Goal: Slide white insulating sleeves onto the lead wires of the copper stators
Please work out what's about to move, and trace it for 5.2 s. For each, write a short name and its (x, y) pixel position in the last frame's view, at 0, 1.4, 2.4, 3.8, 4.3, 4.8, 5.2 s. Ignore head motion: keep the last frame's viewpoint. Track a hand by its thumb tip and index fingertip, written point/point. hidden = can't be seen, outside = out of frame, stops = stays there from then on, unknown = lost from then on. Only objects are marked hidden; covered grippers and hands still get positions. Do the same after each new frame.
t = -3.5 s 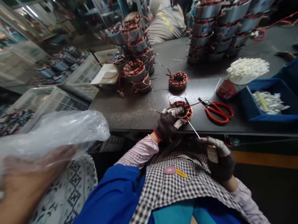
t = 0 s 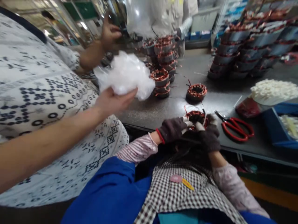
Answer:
left hand: (187, 129)/(192, 127) (195, 127)/(197, 121) (196, 127)/(200, 125) (201, 131)/(202, 133) unknown
right hand: (194, 122)/(201, 118) (222, 149)/(221, 149) (201, 128)/(201, 128) unknown

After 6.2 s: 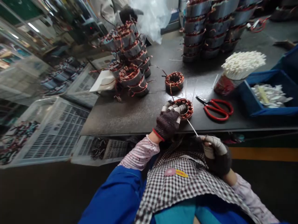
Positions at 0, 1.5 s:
left hand: (178, 114)/(186, 108) (184, 116)/(188, 113)
right hand: (200, 146)/(197, 143) (185, 117)/(188, 117)

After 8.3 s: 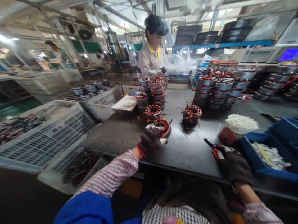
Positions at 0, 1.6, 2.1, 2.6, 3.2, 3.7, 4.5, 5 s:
copper-wound stator: (161, 129) (185, 149) (183, 144) (185, 144) (187, 147) (182, 145) (183, 148) (186, 147)
red-handled scissors: (215, 149) (227, 154) stops
right hand: (216, 150)/(214, 149) (203, 144)/(200, 147) (203, 140)/(195, 145) (201, 141)/(195, 145) (200, 148)/(194, 147) (201, 138)/(200, 143) unknown

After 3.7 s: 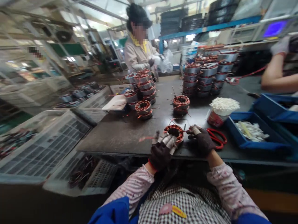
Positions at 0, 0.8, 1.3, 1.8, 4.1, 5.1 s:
copper-wound stator: (173, 134) (174, 137) (177, 136) (178, 136) (176, 133) (182, 140)
white insulating sleeve: hidden hidden (198, 146) (185, 153) hidden hidden
left hand: (172, 146)/(175, 140) (177, 146)/(177, 143) (181, 145)/(181, 142) (178, 145)/(179, 134) (175, 145)/(176, 140) (172, 148)/(177, 145)

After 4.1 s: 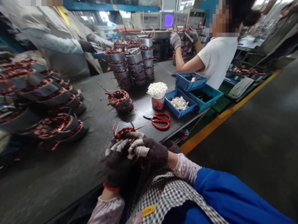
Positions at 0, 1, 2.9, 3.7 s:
copper-wound stator: (126, 138) (136, 140) (134, 136) (132, 136)
left hand: (132, 149)/(131, 143) (129, 155)/(134, 148) (136, 142)/(135, 136) (140, 140)/(141, 138)
right hand: (127, 163)/(130, 155) (137, 141)/(141, 127) (157, 153)/(157, 150) (137, 144)/(140, 143)

